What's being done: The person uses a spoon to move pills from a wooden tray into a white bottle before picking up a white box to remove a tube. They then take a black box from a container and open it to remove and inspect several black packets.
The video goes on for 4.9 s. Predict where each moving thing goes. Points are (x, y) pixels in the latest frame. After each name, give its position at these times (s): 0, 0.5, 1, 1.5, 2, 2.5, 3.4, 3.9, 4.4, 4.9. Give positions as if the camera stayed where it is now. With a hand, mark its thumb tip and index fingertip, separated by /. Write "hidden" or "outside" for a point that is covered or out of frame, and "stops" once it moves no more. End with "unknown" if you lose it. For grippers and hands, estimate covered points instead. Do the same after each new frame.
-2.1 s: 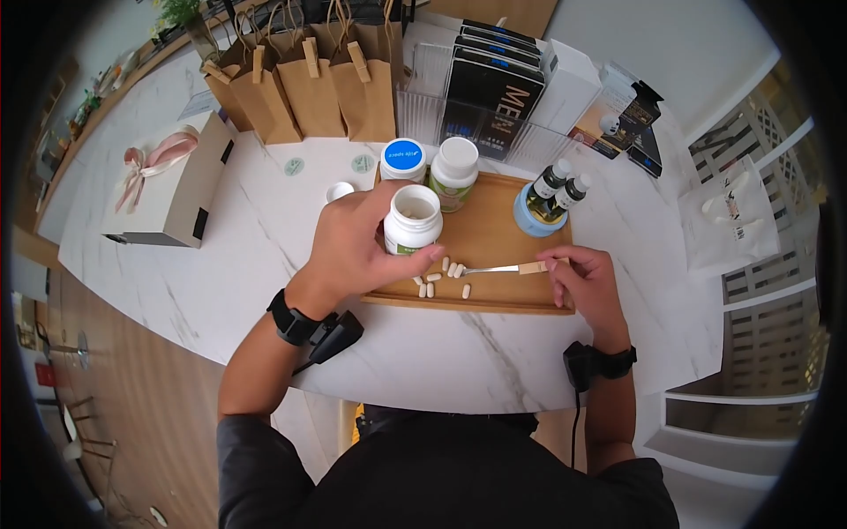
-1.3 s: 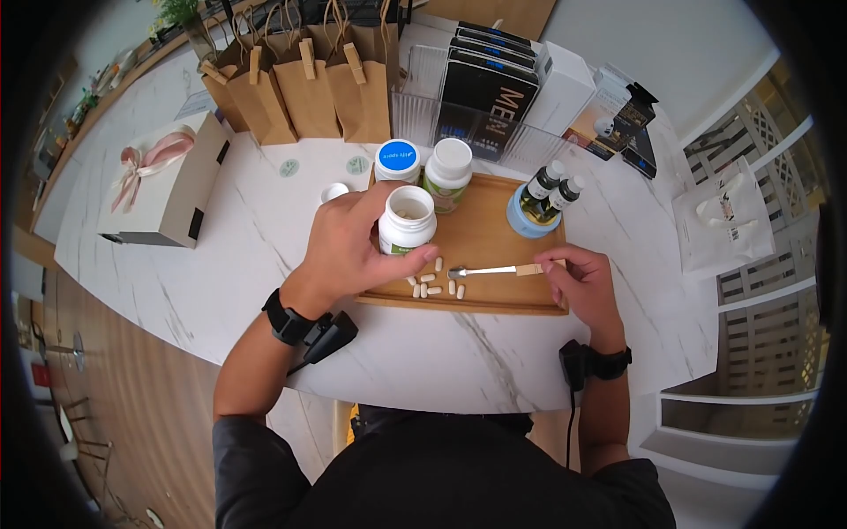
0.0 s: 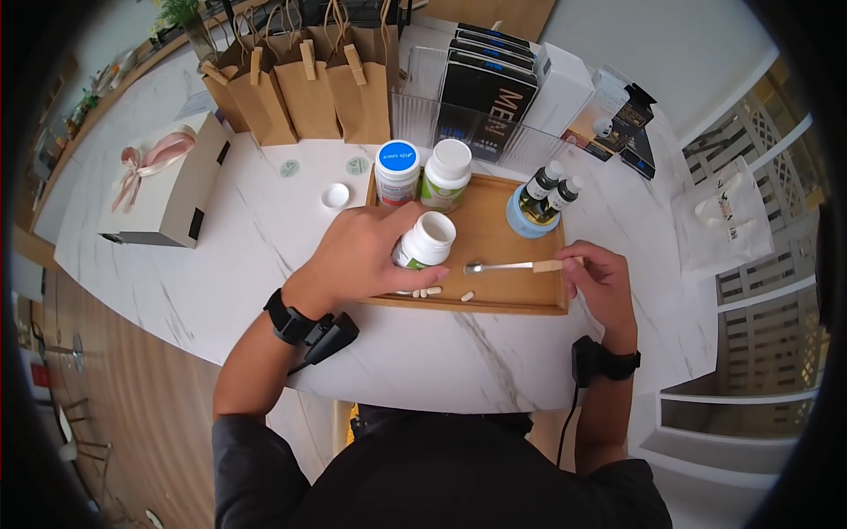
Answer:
white pill bottle with green label: (425, 243) (426, 245) (426, 248) (405, 214) (408, 216) (423, 236) stops
metal spoon with wooden handle: (521, 266) (528, 268) (535, 220) (502, 237) (499, 282) (520, 229) (486, 274) (500, 272) (518, 223) (470, 293)
white capsule pill: (467, 296) (480, 274) hidden hidden hidden hidden hidden hidden hidden hidden
left hand: (442, 275)/(431, 224) (442, 276)/(431, 225) (441, 279)/(433, 224) (431, 243)/(411, 188) (432, 242)/(413, 185) (442, 265)/(425, 217) (440, 264)/(426, 214) (439, 265)/(423, 215) (438, 267)/(425, 214) (439, 260)/(419, 214)
right hand: (571, 257)/(562, 252) (571, 258)/(559, 257) (576, 255)/(572, 237) (538, 257)/(535, 239) (535, 276)/(526, 272) (568, 253)/(562, 235) (525, 279)/(517, 271) (542, 266)/(530, 263) (562, 258)/(559, 239) (509, 294)/(501, 284)

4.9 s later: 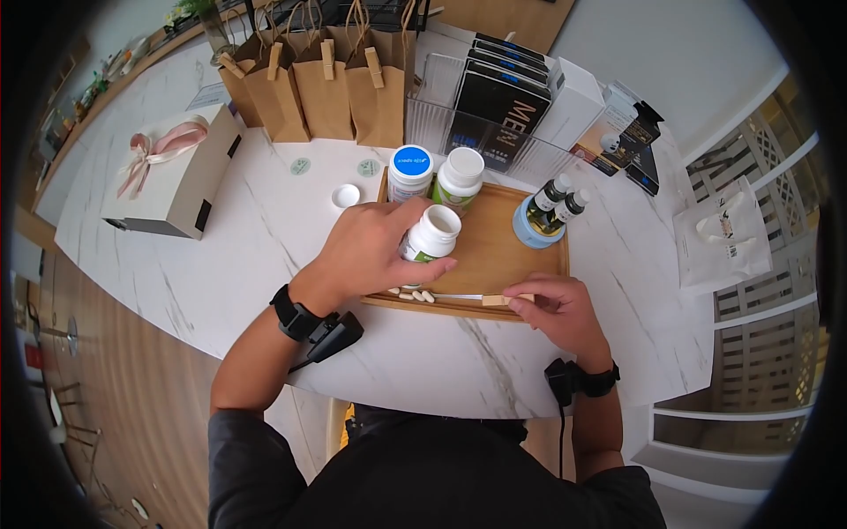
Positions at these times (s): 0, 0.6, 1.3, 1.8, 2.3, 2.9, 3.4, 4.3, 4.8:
metal spoon with wooden handle: (476, 299) (531, 232) (480, 295) (527, 235) (508, 257) (500, 268) (480, 272) (524, 233) (474, 275)
left hand: (449, 266)/(431, 219) (448, 271)/(434, 221) (449, 270)/(432, 224) (450, 271)/(432, 226) (449, 268)/(430, 221) (449, 267)/(429, 221) (443, 263)/(427, 210) (447, 266)/(428, 224) (445, 250)/(421, 203)
right hand: (514, 302)/(507, 291) (569, 258)/(561, 245) (519, 294)/(512, 287) (568, 257)/(560, 244) (544, 266)/(539, 252) (537, 271)/(527, 264) (518, 285)/(511, 272) (570, 259)/(564, 243) (516, 281)/(512, 266)

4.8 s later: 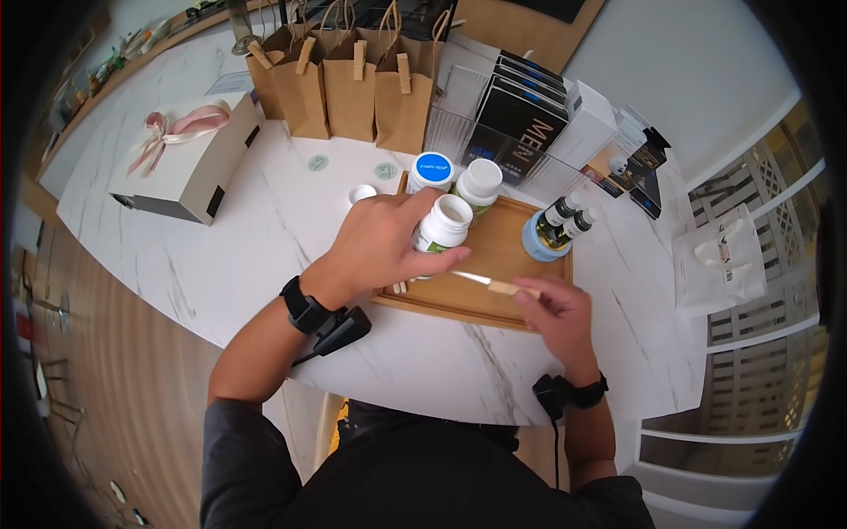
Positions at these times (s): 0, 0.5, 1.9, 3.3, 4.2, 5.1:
metal spoon with wooden handle: (484, 282) (462, 288) (524, 254) (472, 300) (526, 244) (469, 303)
right hand: (524, 290)/(522, 276) (497, 308)/(493, 288) (561, 273)/(557, 258) (511, 309)/(503, 295) (566, 276)/(561, 257) (508, 310)/(500, 298)

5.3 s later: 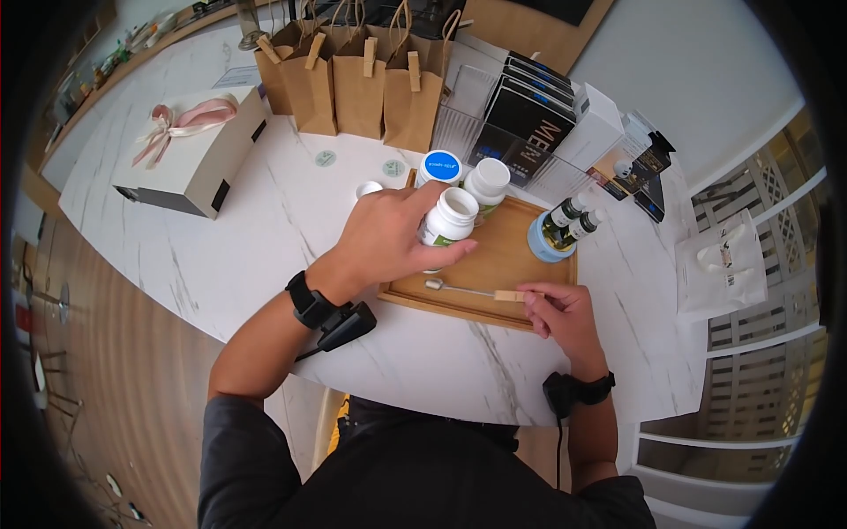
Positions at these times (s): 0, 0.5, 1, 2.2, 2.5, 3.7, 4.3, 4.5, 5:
white pill bottle with green label: (449, 221) (458, 245) (453, 236) (451, 226) (454, 238) (450, 226) (450, 226) (451, 226) (453, 233)
metal spoon with wooden handle: (487, 294) (539, 246) (540, 248) (537, 251) (531, 246) (536, 248) (508, 271) (465, 297) (537, 247)
white capsule pill: hidden hidden hidden (416, 289) (416, 289) (416, 289) (416, 289) (416, 289) (494, 215)
left hand: (463, 247)/(450, 196) (466, 274)/(458, 226) (465, 266)/(457, 216) (464, 253)/(452, 207) (468, 264)/(450, 223) (463, 254)/(450, 205) (463, 256)/(451, 204) (463, 256)/(453, 205) (465, 261)/(453, 216)
right hand: (528, 297)/(517, 289) (577, 272)/(569, 258) (575, 277)/(572, 260) (576, 267)/(566, 257) (573, 274)/(571, 255) (572, 267)/(563, 256) (545, 283)/(539, 269) (508, 304)/(501, 292) (569, 268)/(560, 258)

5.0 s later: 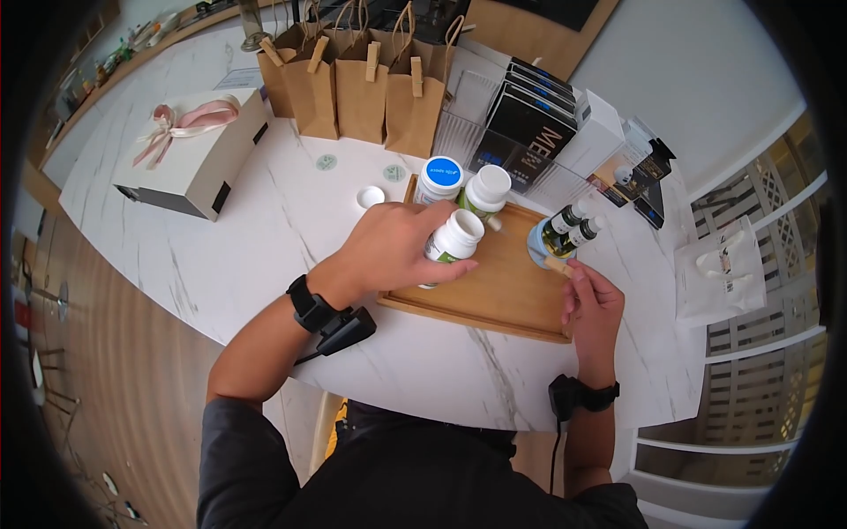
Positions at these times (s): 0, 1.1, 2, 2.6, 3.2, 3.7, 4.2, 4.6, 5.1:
white pill bottle with green label: (454, 239) (426, 201) (427, 202) (430, 206) (440, 220) (440, 222) (449, 244) stops
metal spoon with wooden handle: (537, 254) (498, 247) (474, 270) (480, 295) (490, 285) (511, 283) (547, 244) (508, 293) (537, 267)
white capsule pill: hidden hidden (430, 297) (430, 297) (430, 297) (458, 276) hidden hidden hidden
white capsule pill: hidden hidden (449, 304) (449, 304) (449, 304) (449, 304) (449, 304) (449, 304) (482, 255)
left hand: (466, 268)/(454, 222) (455, 218)/(436, 175) (455, 219)/(434, 178) (458, 223)/(438, 179) (463, 239)/(445, 195) (456, 242)/(445, 200) (461, 273)/(455, 225) stops
right hand: (568, 275)/(559, 265) (526, 280)/(523, 258) (518, 284)/(508, 265) (522, 299)/(514, 288) (532, 293)/(524, 286) (553, 282)/(543, 276) (588, 273)/(582, 258) (553, 288)/(544, 283) (580, 270)/(567, 266)

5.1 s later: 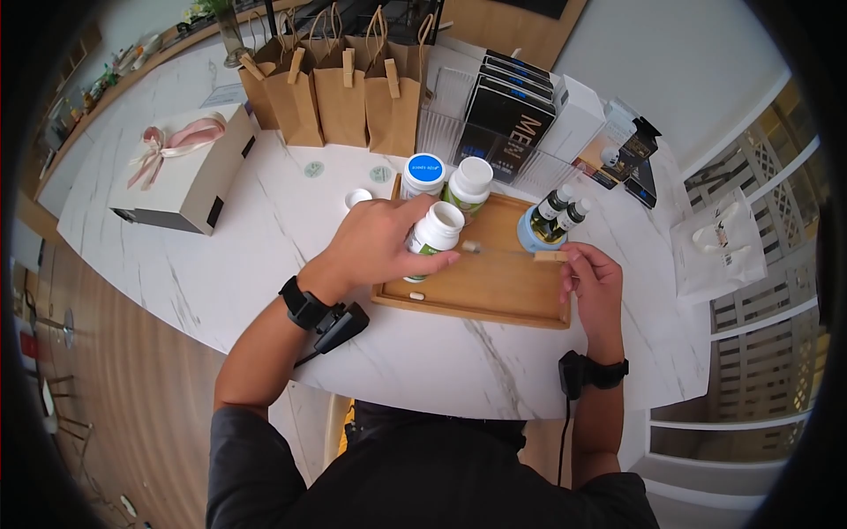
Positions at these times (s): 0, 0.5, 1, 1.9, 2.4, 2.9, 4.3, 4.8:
white pill bottle with green label: (434, 234) (435, 235) (434, 232) (405, 189) (448, 259) (481, 283) (561, 261) (573, 256)
metal spoon with wooden handle: (525, 254) (533, 230) (485, 287) (550, 267) (528, 261) stops
white bottle cap: (357, 198) (357, 198) (357, 198) (357, 198) (357, 198) (357, 198) (542, 223) (537, 215)
left hand: (449, 260)/(437, 215) (449, 263)/(440, 216) (448, 259)/(438, 211) (430, 204)/(410, 156) (459, 283)/(458, 230) (456, 295)/(463, 244) (564, 241)/(566, 217) (559, 222)/(565, 184)
right hand: (570, 253)/(557, 250) (579, 251)/(572, 237) (528, 281)/(517, 278) (601, 263)/(591, 258) (588, 276)/(594, 254) (481, 319)/(486, 263) (550, 293)/(565, 234) (556, 280)/(589, 233)

